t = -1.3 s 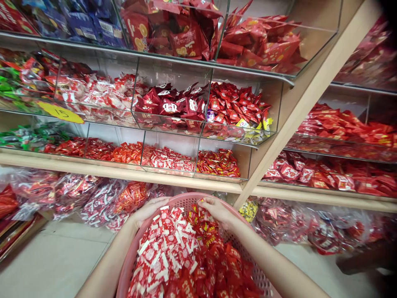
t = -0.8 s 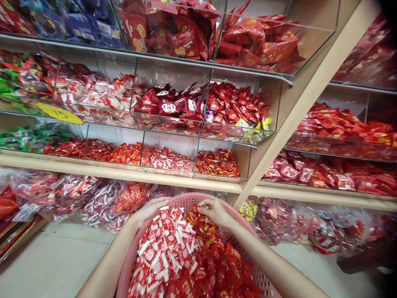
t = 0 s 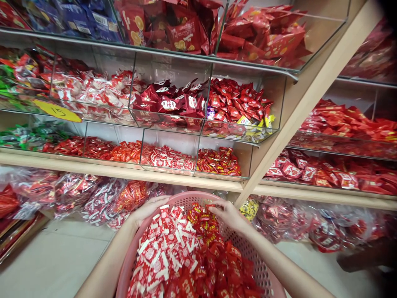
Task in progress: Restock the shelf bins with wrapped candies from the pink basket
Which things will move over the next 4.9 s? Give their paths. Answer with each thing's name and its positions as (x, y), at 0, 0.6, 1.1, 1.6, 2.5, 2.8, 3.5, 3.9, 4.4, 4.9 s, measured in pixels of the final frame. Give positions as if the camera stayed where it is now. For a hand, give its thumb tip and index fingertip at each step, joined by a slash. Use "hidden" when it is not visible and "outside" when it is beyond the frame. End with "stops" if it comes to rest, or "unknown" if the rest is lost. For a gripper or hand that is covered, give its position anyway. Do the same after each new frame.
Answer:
handful of red and gold candies: hidden hidden hidden hidden (237, 152) (228, 169) (220, 217) (215, 211) (215, 205) (226, 222)
right hand: (208, 208)/(207, 209) (222, 162)/(226, 157) (211, 166)/(223, 156) (213, 165)/(221, 158) (232, 148)/(233, 149) (229, 160)/(223, 160) (214, 207)/(212, 209) (206, 205)/(206, 207) (208, 203)/(208, 204) (219, 220)/(219, 219)

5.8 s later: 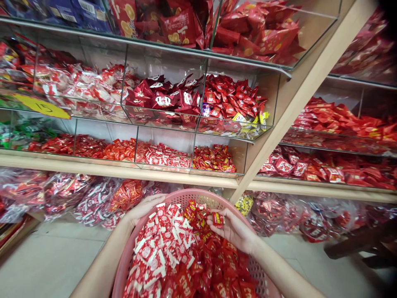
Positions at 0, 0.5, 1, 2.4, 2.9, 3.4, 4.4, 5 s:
pink plastic basket of candies: (196, 259) (196, 259) (197, 259) (196, 254) (197, 258) (197, 257) (197, 249) (197, 256)
handful of red and gold candies: (218, 219) (208, 211) (205, 202) hidden hidden hidden hidden hidden
handful of red and gold candies: hidden hidden hidden hidden hidden (223, 155) (229, 152) (215, 200)
right hand: (218, 213)/(214, 211) (201, 211)/(202, 206) (200, 200)/(204, 196) (208, 164)/(220, 159) (209, 166)/(218, 156) (220, 156)/(220, 155) (223, 147)/(223, 149) (211, 191)/(211, 192)

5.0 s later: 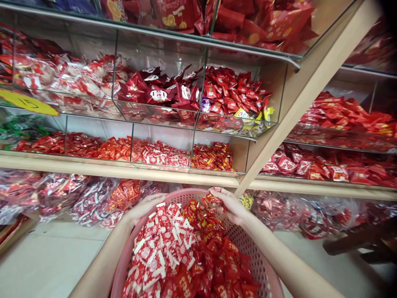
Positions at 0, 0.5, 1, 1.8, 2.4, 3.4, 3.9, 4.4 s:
handful of red and gold candies: (215, 201) (212, 199) (213, 198) (215, 197) (212, 201) (219, 208) hidden hidden
right hand: (211, 191)/(211, 192) (205, 193)/(208, 195) (206, 192)/(208, 195) (208, 192)/(210, 194) (209, 189)/(211, 192) (214, 209)/(214, 207) (218, 197)/(215, 199) (222, 192)/(215, 196)

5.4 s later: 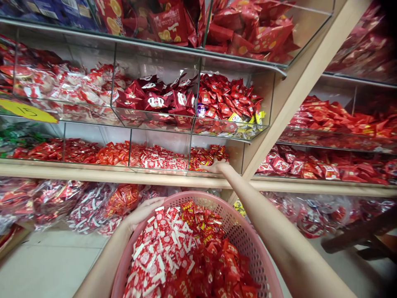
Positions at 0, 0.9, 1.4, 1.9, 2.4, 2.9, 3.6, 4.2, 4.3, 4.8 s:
pink plastic basket of candies: (196, 261) (195, 249) (196, 247) (196, 246) (195, 255) stops
handful of red and gold candies: hidden (223, 149) (224, 152) (221, 148) (215, 198) (213, 200) (213, 203) (206, 198) (208, 196) (204, 200)
right hand: (201, 167)/(215, 159) (217, 150)/(217, 153) (217, 143)/(220, 148) (222, 140)/(224, 144) (209, 190)/(208, 188) (209, 198)/(205, 196) (208, 199)/(206, 193) (199, 199)/(198, 189) (202, 196)/(202, 188) (201, 204)/(200, 193)

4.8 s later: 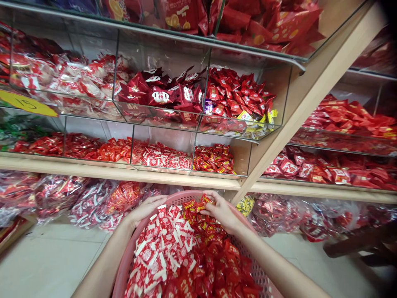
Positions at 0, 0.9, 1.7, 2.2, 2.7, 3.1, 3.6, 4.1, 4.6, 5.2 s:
handful of red and gold candies: hidden hidden hidden hidden hidden (220, 151) (221, 192) (218, 213) (221, 217) (223, 217)
right hand: (205, 205)/(203, 194) (209, 215)/(206, 208) (209, 157)/(214, 149) (203, 161)/(210, 152) (207, 159)/(210, 152) (216, 151)/(218, 149) (217, 180)/(210, 178) (209, 202)/(205, 199) (215, 203)/(208, 203) (216, 214)/(215, 204)

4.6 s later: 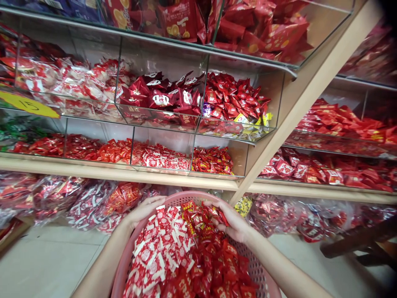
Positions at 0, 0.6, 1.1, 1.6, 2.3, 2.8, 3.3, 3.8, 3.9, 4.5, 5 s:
handful of red and gold candies: (219, 217) (221, 217) (221, 222) (213, 206) hidden hidden hidden hidden hidden hidden hidden
handful of red and gold candies: hidden hidden hidden hidden hidden hidden hidden hidden hidden (224, 157) (232, 165)
right hand: (214, 203)/(207, 203) (214, 214)/(213, 204) (219, 211)/(215, 213) (208, 205)/(208, 199) (212, 200)/(207, 198) (212, 163)/(222, 159) (203, 169)/(217, 158) (206, 168)/(212, 161) (208, 169)/(212, 162) (218, 156)/(219, 156) (229, 159)/(227, 157)

